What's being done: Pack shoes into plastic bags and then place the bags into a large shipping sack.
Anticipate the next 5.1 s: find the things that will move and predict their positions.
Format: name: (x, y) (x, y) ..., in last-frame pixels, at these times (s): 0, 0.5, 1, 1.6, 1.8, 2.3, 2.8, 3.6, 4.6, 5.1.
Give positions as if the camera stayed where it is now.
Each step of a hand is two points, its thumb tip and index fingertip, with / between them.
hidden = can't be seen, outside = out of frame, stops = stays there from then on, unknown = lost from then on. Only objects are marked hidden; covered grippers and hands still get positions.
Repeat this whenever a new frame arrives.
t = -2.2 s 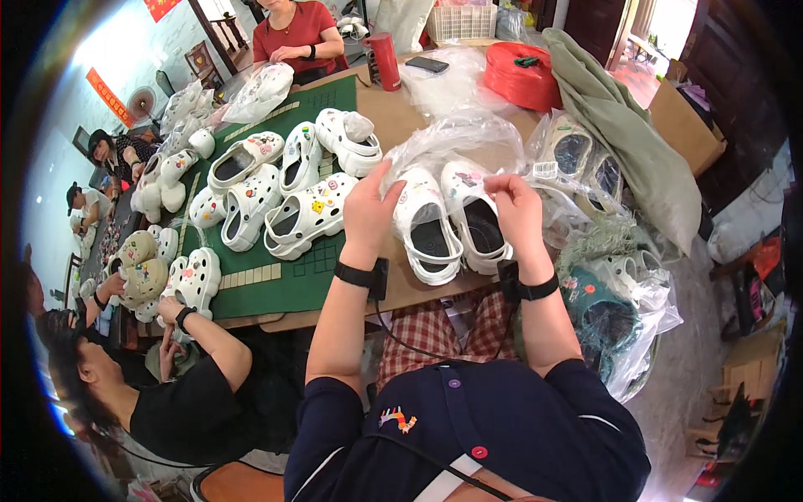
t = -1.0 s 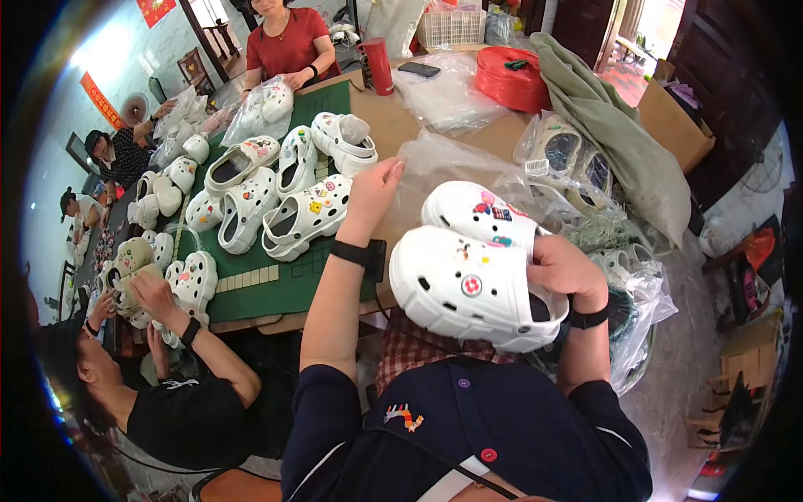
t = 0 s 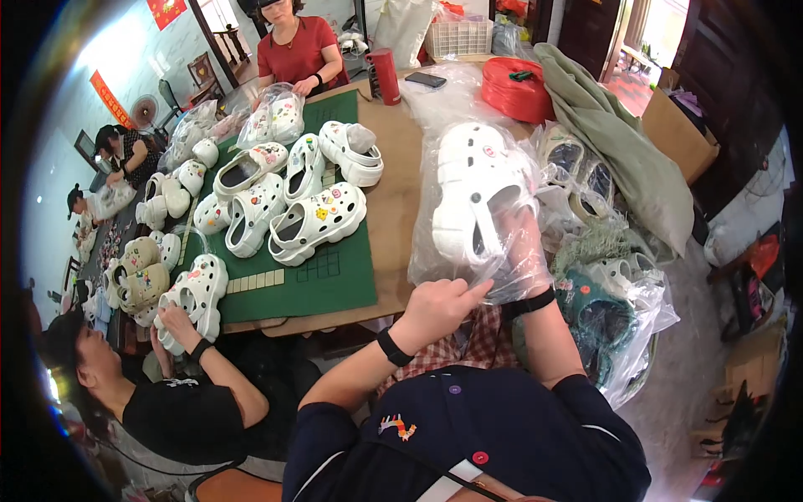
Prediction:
pair of white clogs with charms: (479, 195) (463, 207) (460, 211) (460, 211) (455, 202) (445, 213) (434, 225) stops
clear plastic bag: (477, 211) (468, 232) (465, 231) (460, 222) (465, 218) (450, 225) (439, 237) (435, 230) stops
green woven sack full of bagged clogs: (605, 307) (605, 307) (605, 307) (605, 307) (605, 307) (605, 307) (605, 307) (591, 327) (611, 340) (605, 339)
left hand: (480, 302)/(494, 285) (501, 345)/(521, 336) (461, 313)/(462, 278) (423, 242)/(387, 223) (425, 246)/(394, 223) (413, 253)/(404, 236) (388, 245)/(394, 238) (601, 252)/(603, 239) (647, 236)/(645, 236) (632, 246)/(629, 238)
right hand: (496, 214)/(499, 213) (471, 221)/(481, 219) (466, 260)/(481, 234) (527, 221)/(533, 215) (503, 214)/(543, 201) (451, 268)/(482, 251) (612, 325)/(614, 306) (663, 332)/(662, 331) (665, 373)/(672, 367) (672, 355)/(676, 353)

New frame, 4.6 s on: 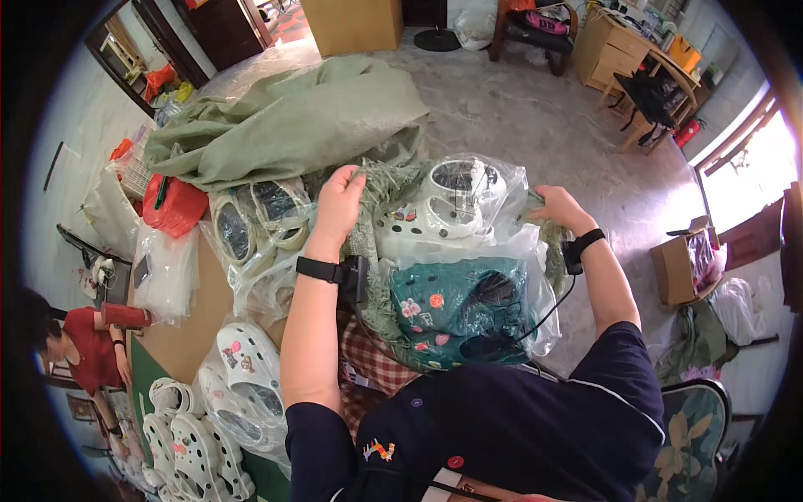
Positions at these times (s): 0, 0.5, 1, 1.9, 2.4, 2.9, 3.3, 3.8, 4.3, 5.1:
pair of white clogs with charms: (241, 384) (241, 384) (241, 384) (241, 384) (241, 384) (241, 384) (241, 384) (241, 384) (243, 372) (288, 356)
clear plastic bag: (243, 394) (243, 394) (243, 394) (243, 394) (243, 394) (243, 394) (243, 394) (243, 394) (255, 386) (297, 379)
left hand: (358, 171)/(360, 167) (361, 193)/(353, 187) (393, 195)/(388, 193) (370, 182)/(360, 176) (486, 323)/(487, 264) (475, 265)/(486, 234) (379, 301)/(358, 283) (401, 363)/(384, 341) (402, 381)/(392, 368) (423, 393)/(425, 378)
right hand: (539, 200)/(539, 187) (527, 178)/(529, 170) (457, 168)/(462, 140) (487, 152)/(486, 157) (548, 236)/(553, 233) (570, 200)/(570, 204) (566, 216)/(571, 210) (275, 406)/(246, 403) (257, 399)/(254, 394) (276, 316)/(264, 308)

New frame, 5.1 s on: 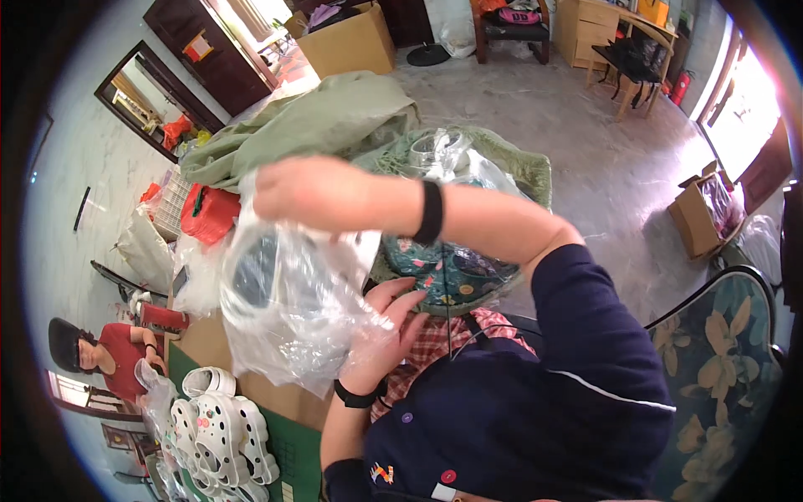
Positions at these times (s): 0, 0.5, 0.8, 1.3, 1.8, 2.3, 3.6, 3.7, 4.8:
pair of white clogs with charms: (296, 270) (458, 204) (463, 198) (459, 173) (501, 194) (500, 186) (526, 162) (526, 162) (631, 197)
clear plastic bag: (301, 286) (448, 190) (456, 193) (461, 172) (487, 195) (496, 186) (527, 164) (527, 164) (633, 197)
green woven sack full of bagged clogs: (467, 220) (467, 220) (467, 220) (475, 235) (469, 233) (477, 215) (469, 219) (469, 218) (559, 230)
left hand: (422, 316)/(419, 294) (464, 176)/(427, 104) (420, 182)/(415, 157) (412, 116)/(411, 112) (491, 154)/(494, 157) (496, 141)/(496, 139) (390, 233)/(374, 236) (393, 233)/(384, 242) (522, 198)/(521, 201)
right hand: (284, 218)/(277, 212) (448, 139)/(438, 130) (498, 134)/(483, 116) (540, 134)/(535, 142) (546, 127)/(539, 138) (535, 140)/(536, 149) (565, 190)/(565, 195) (566, 188)/(565, 193) (650, 221)/(645, 214)

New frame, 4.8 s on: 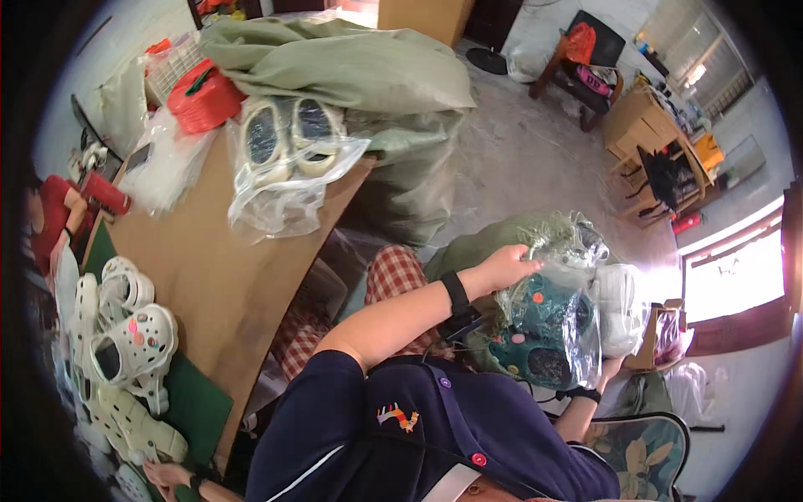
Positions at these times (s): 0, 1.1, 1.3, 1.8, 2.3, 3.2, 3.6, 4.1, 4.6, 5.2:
pair of white clogs with charms: (617, 307) (525, 110) (530, 98) stops
clear plastic bag: (619, 307) (525, 111) (530, 97) stops
green woven sack full of bagged clogs: (537, 295) (507, 177) (497, 175) (502, 173) (511, 183) stops
empty green woven sack: (345, 65) (345, 65) (345, 65) (345, 65) (345, 65) (307, 188) (301, 211) (322, 208) (446, 206) (425, 226)
left hand: (538, 262)/(532, 260) (480, 154)/(489, 156) (463, 159)/(470, 160) (451, 181)/(442, 177) (431, 232)/(429, 214) (247, 268)/(261, 259) (263, 347)/(276, 336) (352, 340)/(360, 324) (448, 365)/(454, 344) (369, 249)/(370, 254)
right hand: (616, 330)/(613, 321) (561, 144)/(559, 145) (546, 143)/(542, 149) (532, 129)/(546, 133) (361, 71)/(382, 40) (439, 304)/(437, 270) (442, 170)/(452, 158) (473, 198)/(463, 188) (487, 264)/(485, 247) (467, 255)/(456, 253)

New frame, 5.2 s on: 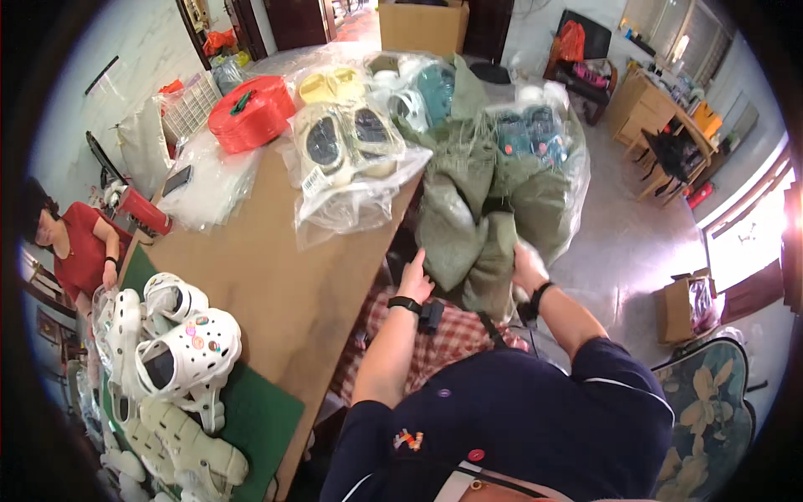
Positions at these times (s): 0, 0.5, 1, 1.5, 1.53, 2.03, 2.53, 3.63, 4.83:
empty green woven sack: (467, 226) (488, 280) (467, 267) (480, 296) (484, 297) (487, 273) (504, 267) (410, 208) (426, 203)
left hand: (423, 249)/(421, 257) (460, 266)/(465, 270) (534, 320)/(534, 312) (455, 246)/(467, 246) (459, 246)/(469, 245) (502, 294)/(498, 291) (408, 236)/(426, 223) (342, 209)/(354, 208) (266, 151)/(280, 151)
right hand: (511, 244)/(500, 245) (560, 310)/(546, 311) (486, 265)/(493, 259) (509, 324)/(494, 322) (512, 330)/(497, 329) (500, 246)/(500, 244) (609, 314)/(612, 307) (353, 124)/(368, 126) (357, 113)/(366, 120)

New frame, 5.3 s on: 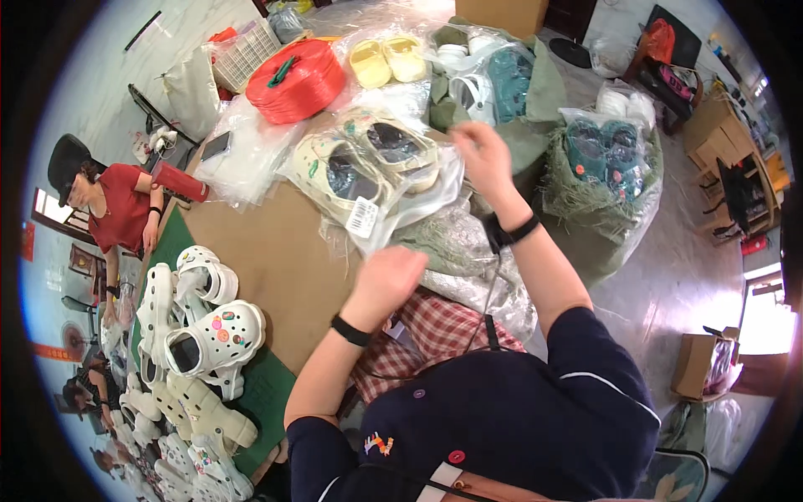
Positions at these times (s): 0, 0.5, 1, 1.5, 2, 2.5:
empty green woven sack: (462, 257) (462, 261) (487, 249) (561, 271) (506, 256) (503, 247)
left hand: (410, 267)/(412, 257) (428, 307)/(428, 308) (426, 313)/(427, 298) (415, 277)/(418, 253) (422, 304)/(435, 287) (440, 341)/(444, 325)
right hand: (456, 145)/(455, 144) (470, 258)/(462, 255) (527, 170)/(528, 158) (621, 117)/(648, 84) (594, 248)/(611, 236) (606, 179)/(610, 193)

